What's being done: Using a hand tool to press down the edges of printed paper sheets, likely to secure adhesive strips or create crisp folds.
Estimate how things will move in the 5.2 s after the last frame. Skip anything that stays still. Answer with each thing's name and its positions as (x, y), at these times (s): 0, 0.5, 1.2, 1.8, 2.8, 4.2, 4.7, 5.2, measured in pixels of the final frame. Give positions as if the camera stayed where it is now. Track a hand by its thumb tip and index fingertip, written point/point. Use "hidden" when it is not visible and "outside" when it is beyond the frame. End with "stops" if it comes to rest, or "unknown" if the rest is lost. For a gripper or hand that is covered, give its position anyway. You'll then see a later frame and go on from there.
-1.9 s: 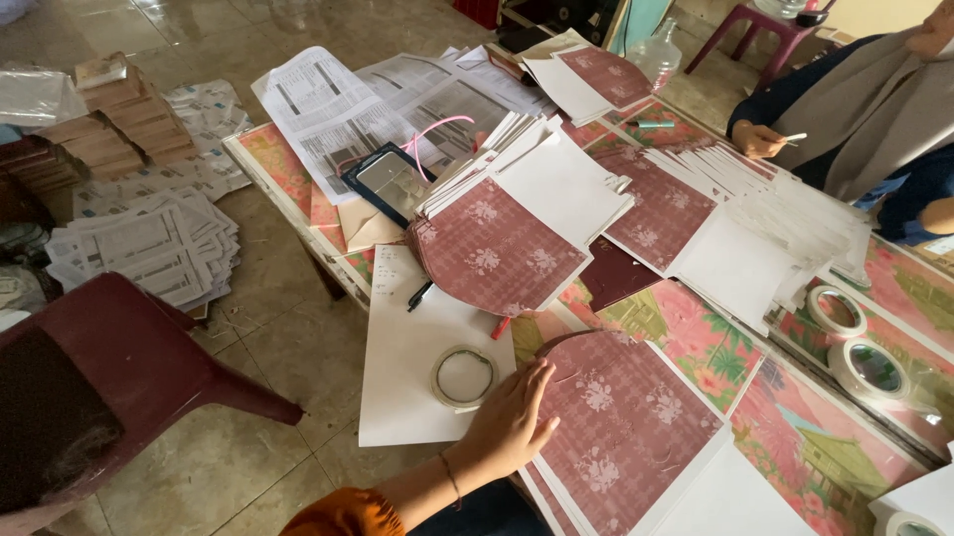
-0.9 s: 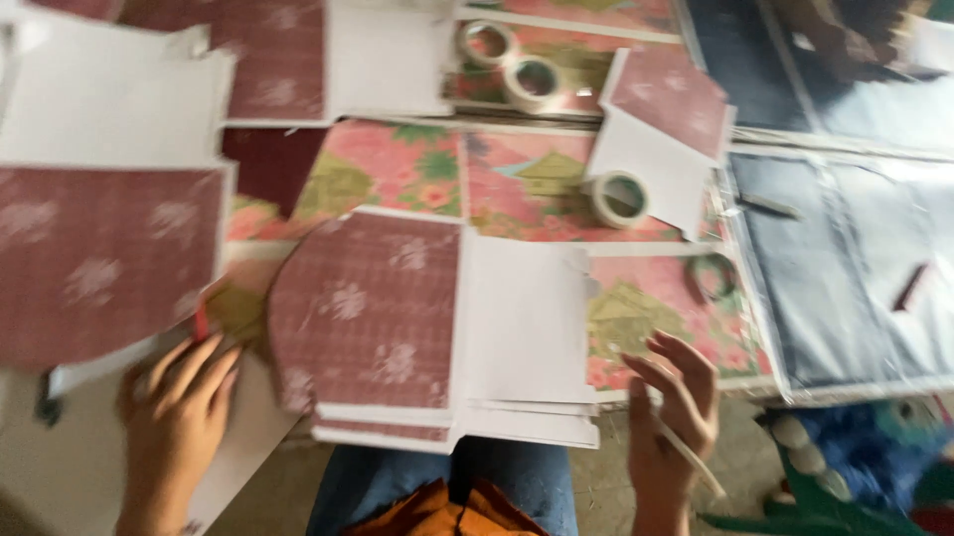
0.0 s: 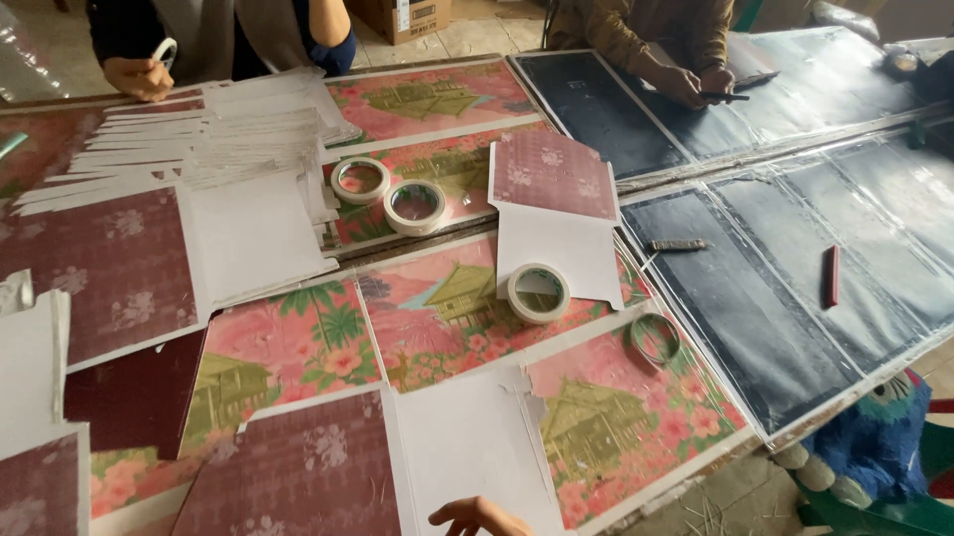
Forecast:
thin white tape roll: hidden hidden (549, 483) outside outside outside outside outside

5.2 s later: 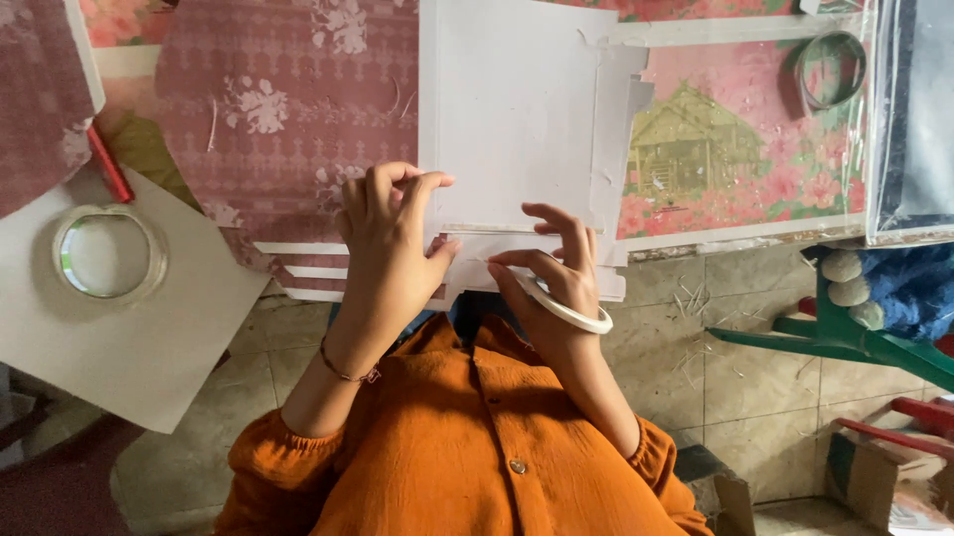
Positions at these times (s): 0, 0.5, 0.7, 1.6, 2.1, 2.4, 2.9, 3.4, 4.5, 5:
thin white tape roll: (566, 305) (591, 311) (702, 294) (734, 309) (667, 299) (673, 297) (674, 322) (658, 338) (545, 307) (709, 321)
maroon and white printed sheet: (405, 107) (405, 107) (405, 107) (405, 107) (381, 46) (405, 25) stops
maroon and white printed sheet: (320, 265) (320, 265) (320, 265) (320, 265) (350, 214) (387, 197) stops
left hand: (452, 246)/(446, 184) (459, 256)/(435, 183) (458, 257)/(435, 182) (589, 276)/(591, 197) (499, 222)/(494, 148) (600, 231)/(604, 173) (587, 244)/(596, 182) (531, 303)/(546, 221) (463, 261)/(433, 224) (467, 263)/(436, 226)
right hand: (493, 265)/(497, 263) (518, 262)/(524, 248) (619, 255)/(635, 253) (667, 247)/(694, 253) (614, 252)/(612, 243) (616, 246)/(619, 243) (621, 260)/(628, 255) (591, 299)/(631, 272) (480, 260)/(487, 261) (633, 267)/(650, 271)

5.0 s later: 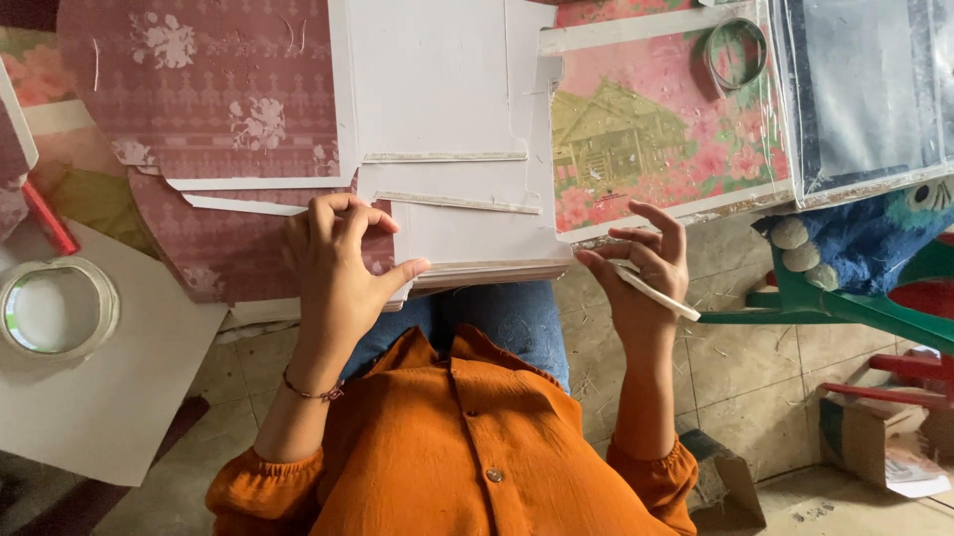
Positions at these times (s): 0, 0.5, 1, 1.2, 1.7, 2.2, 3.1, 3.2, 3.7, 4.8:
thin white tape roll: (656, 292) (643, 296) (595, 288) (598, 287) (602, 333) (506, 303) (642, 290) (637, 292) (664, 312) (599, 277)
maroon and white printed sheet: (319, 42) (319, 42) (282, 11) (286, 9) (286, 9) (286, 9) (286, 9) (286, 9) outside outside
maroon and white printed sheet: (306, 199) (306, 199) (281, 144) (288, 149) (288, 149) (288, 149) (288, 149) (288, 149) (267, 151) (252, 126)
maroon and white printed sheet: (268, 256) (268, 256) (295, 210) (289, 211) (289, 211) (289, 211) (289, 211) (289, 211) (281, 223) (253, 184)
maroon and white printed sheet: hidden hidden (270, 285) (270, 285) (270, 285) (270, 285) (270, 285) (270, 285) (270, 285) (215, 260)
left hand: (423, 267)/(387, 235) (539, 271)/(513, 233) (461, 242)/(450, 190) (500, 236)/(492, 210) (512, 239)/(491, 212) (407, 268)/(378, 210) (423, 272)/(391, 216) (432, 271)/(406, 218) (488, 303)/(449, 236) (408, 252)/(375, 177)
right hand: (580, 251)/(597, 253) (580, 250)/(602, 249) (530, 247)/(540, 236) (540, 243)/(546, 225) (542, 270)/(551, 272) (435, 270)/(441, 266) (576, 251)/(590, 251) (576, 253)/(590, 252) (599, 251)/(615, 260) (541, 250)/(546, 235)

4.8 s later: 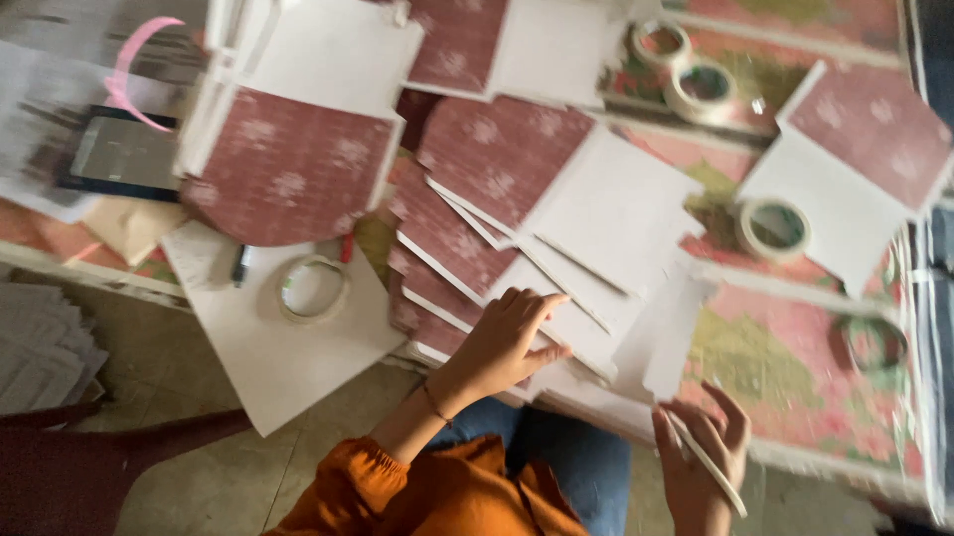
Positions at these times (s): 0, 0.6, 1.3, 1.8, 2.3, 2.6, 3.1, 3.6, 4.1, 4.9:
thin white tape roll: (705, 463) (715, 481) (680, 475) (620, 444) (751, 495) (751, 500) (733, 496) (764, 521) (704, 478) (675, 482)
maroon and white printed sheet: (455, 305) (495, 309) (495, 309) (495, 309) (495, 309) (495, 309) (495, 309) (478, 295) (491, 306) (491, 306)
left hand: (568, 361)/(567, 303) (636, 403)/(641, 353) (568, 364)/(581, 312) (554, 387)/(556, 309) (555, 386)/(555, 307) (559, 387)/(559, 309) (621, 420)/(629, 338) (549, 317)/(566, 320) (638, 393)/(657, 358) (644, 408)/(655, 357)
right hand: (659, 415)/(667, 405) (675, 415)/(681, 410) (626, 414)/(632, 407) (575, 391)/(579, 391) (684, 427)/(696, 430) (692, 436)/(704, 440) (688, 442)/(700, 440) (711, 435)/(723, 434) (664, 420)/(662, 409) (655, 427)/(659, 426)

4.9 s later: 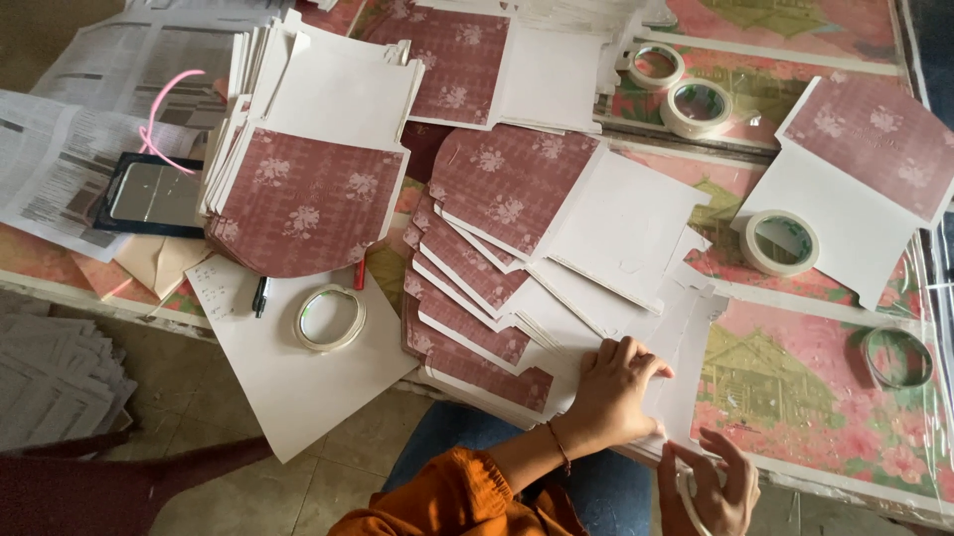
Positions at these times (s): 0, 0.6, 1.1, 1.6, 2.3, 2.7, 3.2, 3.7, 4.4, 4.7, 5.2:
thin white tape roll: (692, 506) (683, 502) (676, 498) (672, 499) (646, 477) (656, 475) (785, 524) (799, 523) (722, 493) (741, 500) outside
maroon and white printed sheet: (492, 381) (492, 381) (492, 381) (492, 381) (492, 381) (492, 381) (492, 381) (529, 383) (479, 365) stops
left hand: (657, 429)/(664, 377) (656, 444)/(674, 412) (637, 458)/(625, 444) (616, 437)/(608, 420) (566, 396)/(558, 375) (568, 408)/(555, 375) (570, 409)/(556, 379) (663, 458)/(685, 405) (644, 423)/(672, 393) (652, 431)/(669, 387) (658, 432)/(666, 389)
right hand: (668, 448)/(672, 448) (686, 471)/(692, 462) (638, 455)/(648, 443) (637, 454)/(648, 450) (594, 418)/(604, 419) (607, 411)/(615, 404) (720, 455)/(736, 463) (746, 453)/(762, 461) (677, 439)/(686, 438) (690, 438)/(698, 431) (685, 460)/(688, 466)

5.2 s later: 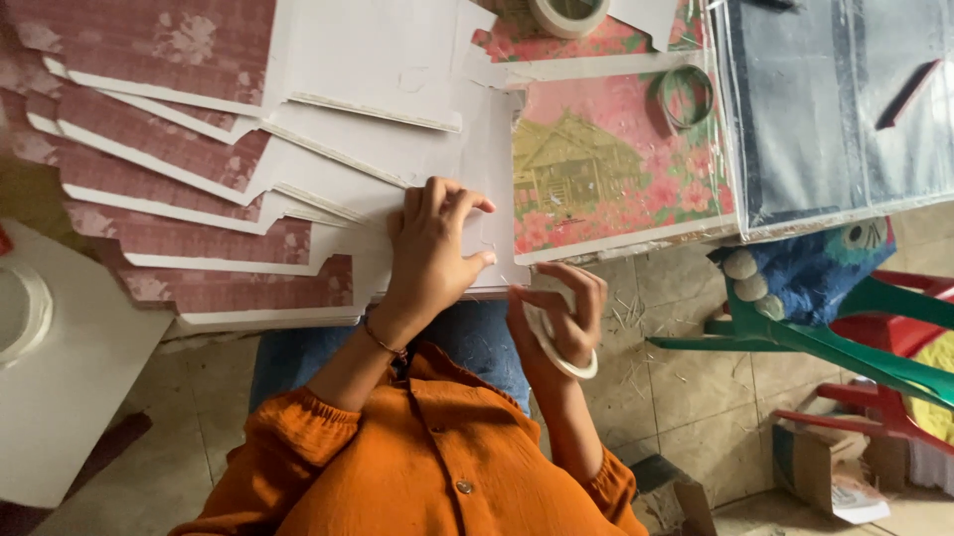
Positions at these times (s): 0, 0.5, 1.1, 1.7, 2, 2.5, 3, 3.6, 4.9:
thin white tape roll: (565, 342) (487, 321) (485, 327) (592, 308) (592, 310) (586, 300) (574, 307) (590, 342) (601, 309)
maroon and white printed sheet: (268, 18) (268, 18) (268, 18) (268, 18) (268, 18) outside outside stops
maroon and white printed sheet: (232, 127) (232, 127) (232, 127) (232, 127) (232, 127) (216, 109) (227, 123) stops
maroon and white printed sheet: (238, 168) (238, 168) (238, 168) (238, 168) (238, 168) (218, 148) (232, 163) stops
maroon and white printed sheet: (238, 213) (238, 213) (238, 213) (238, 213) (238, 213) (216, 190) (224, 195) stops
maroon and white printed sheet: (250, 250) (250, 250) (250, 250) (250, 250) (250, 250) (210, 205) (237, 215) stops
maroon and white printed sheet: (268, 293) (268, 293) (268, 293) (268, 293) (268, 293) (210, 238) (225, 259) stops
left hand: (488, 262)/(483, 215) (370, 263)/(356, 204) (377, 286)/(349, 211) (381, 283)/(357, 212) (496, 284)/(490, 218) (367, 222)/(376, 189) (488, 257)/(481, 206) (483, 255)/(476, 210) (380, 284)/(348, 209)
right hand: (512, 287)/(516, 292) (423, 288)/(429, 281) (418, 282)/(423, 267) (535, 269)/(550, 273) (541, 263)/(553, 269) (529, 251)/(541, 247) (524, 259)/(532, 244) (527, 296)/(534, 291) (533, 274)/(545, 275)

